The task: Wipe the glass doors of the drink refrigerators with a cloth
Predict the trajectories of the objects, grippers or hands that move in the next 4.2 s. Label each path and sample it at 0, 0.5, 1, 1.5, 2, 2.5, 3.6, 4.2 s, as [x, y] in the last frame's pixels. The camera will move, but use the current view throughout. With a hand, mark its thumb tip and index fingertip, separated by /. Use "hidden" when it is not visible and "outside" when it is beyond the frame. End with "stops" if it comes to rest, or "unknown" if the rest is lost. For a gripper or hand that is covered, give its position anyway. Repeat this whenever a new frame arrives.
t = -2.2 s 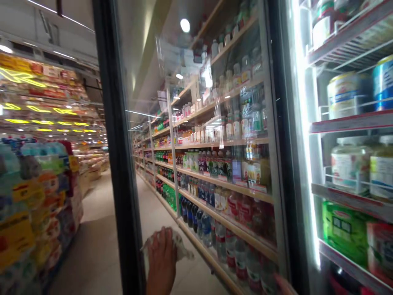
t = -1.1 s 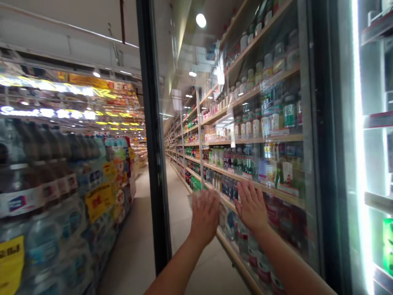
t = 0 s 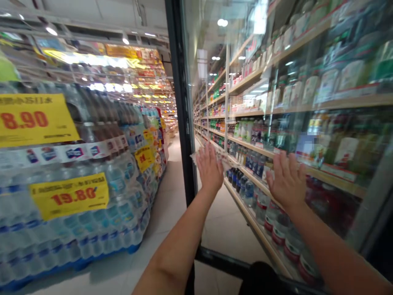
light patterned cleaning cloth: [211, 161] [217, 158] [213, 168] [219, 174] [223, 189] [224, 192] [229, 159] [230, 148]
left hand: [223, 167]/[218, 151] [226, 164]/[223, 148] [221, 172]/[219, 158] [224, 177]/[227, 162] [223, 188]/[231, 176] [224, 192]/[236, 184] [233, 165]/[239, 149] [235, 155]/[246, 143]

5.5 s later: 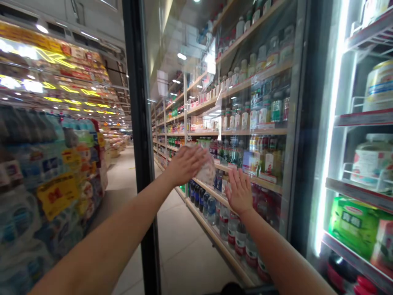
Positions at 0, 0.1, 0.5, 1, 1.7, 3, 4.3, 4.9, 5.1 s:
light patterned cleaning cloth: [198, 161] [188, 143] [189, 143] [191, 151] [201, 183] [218, 168] [284, 152] [196, 148] [207, 142]
left hand: [199, 169]/[209, 159] [193, 153]/[198, 137] [193, 152]/[199, 139] [196, 159]/[201, 144] [200, 187]/[209, 171] [185, 178]/[182, 162] [184, 176]/[180, 160] stops

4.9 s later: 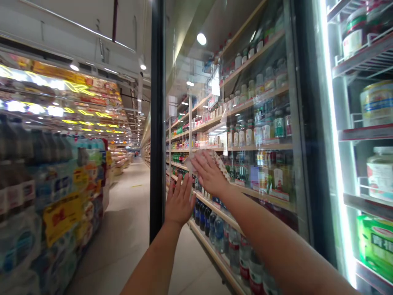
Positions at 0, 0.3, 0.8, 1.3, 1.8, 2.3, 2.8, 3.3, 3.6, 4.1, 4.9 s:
light patterned cleaning cloth: [208, 165] [217, 159] [302, 162] [292, 161] [240, 146] [200, 154] [282, 150] [278, 155] [233, 159] [241, 141] [228, 164]
left hand: [195, 193]/[192, 178] [194, 192]/[192, 177] [195, 192]/[192, 177] [196, 194]/[192, 177] [196, 194]/[192, 178] [195, 193]/[192, 177] [195, 187]/[193, 173] [196, 162]/[194, 147] stops
right hand: [200, 174]/[192, 160] [210, 165]/[202, 154] [287, 154]/[294, 143] [281, 151]/[291, 142] [226, 146]/[229, 132] [192, 161]/[184, 150] [268, 146]/[274, 134] [265, 148]/[272, 138] [220, 162]/[217, 147] [231, 142]/[230, 128] [216, 168]/[214, 152]

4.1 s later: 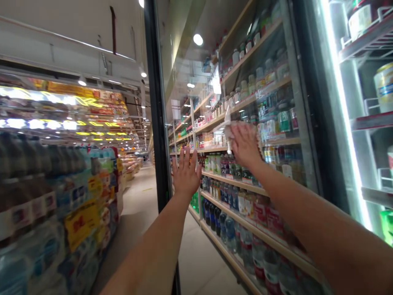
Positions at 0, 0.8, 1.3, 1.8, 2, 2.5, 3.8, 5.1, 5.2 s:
light patterned cleaning cloth: [244, 139] [232, 164] [285, 155] [279, 163] [273, 162] [227, 181] [279, 165] [289, 175] [266, 171]
right hand: [234, 141]/[232, 127] [220, 169]/[217, 154] [272, 154]/[278, 140] [265, 155]/[274, 143] [257, 158]/[264, 144] [220, 188]/[212, 178] [264, 164]/[269, 149] [275, 166]/[285, 157] [250, 166]/[256, 153]

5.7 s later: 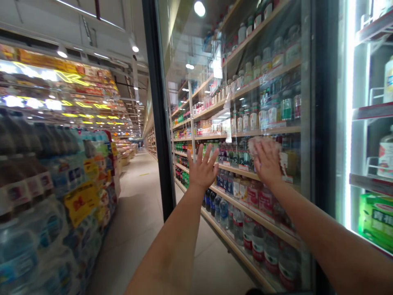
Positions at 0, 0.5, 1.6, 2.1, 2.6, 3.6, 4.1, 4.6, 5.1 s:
light patterned cleaning cloth: [267, 156] [244, 169] [282, 190] [260, 165] [206, 163] [250, 156] [252, 215] [272, 179] [272, 181]
left hand: [217, 164]/[220, 149] [223, 180]/[232, 172] [232, 182]/[235, 169] [232, 183]/[235, 170] [229, 181]/[230, 170] [232, 183]/[235, 170] stops
right hand: [256, 158]/[255, 144] [235, 174]/[232, 159] [270, 193]/[269, 178] [248, 165]/[249, 151] [201, 169]/[192, 160] [244, 159]/[237, 146] [248, 219]/[235, 210] [263, 181]/[262, 165] [262, 183]/[261, 167]

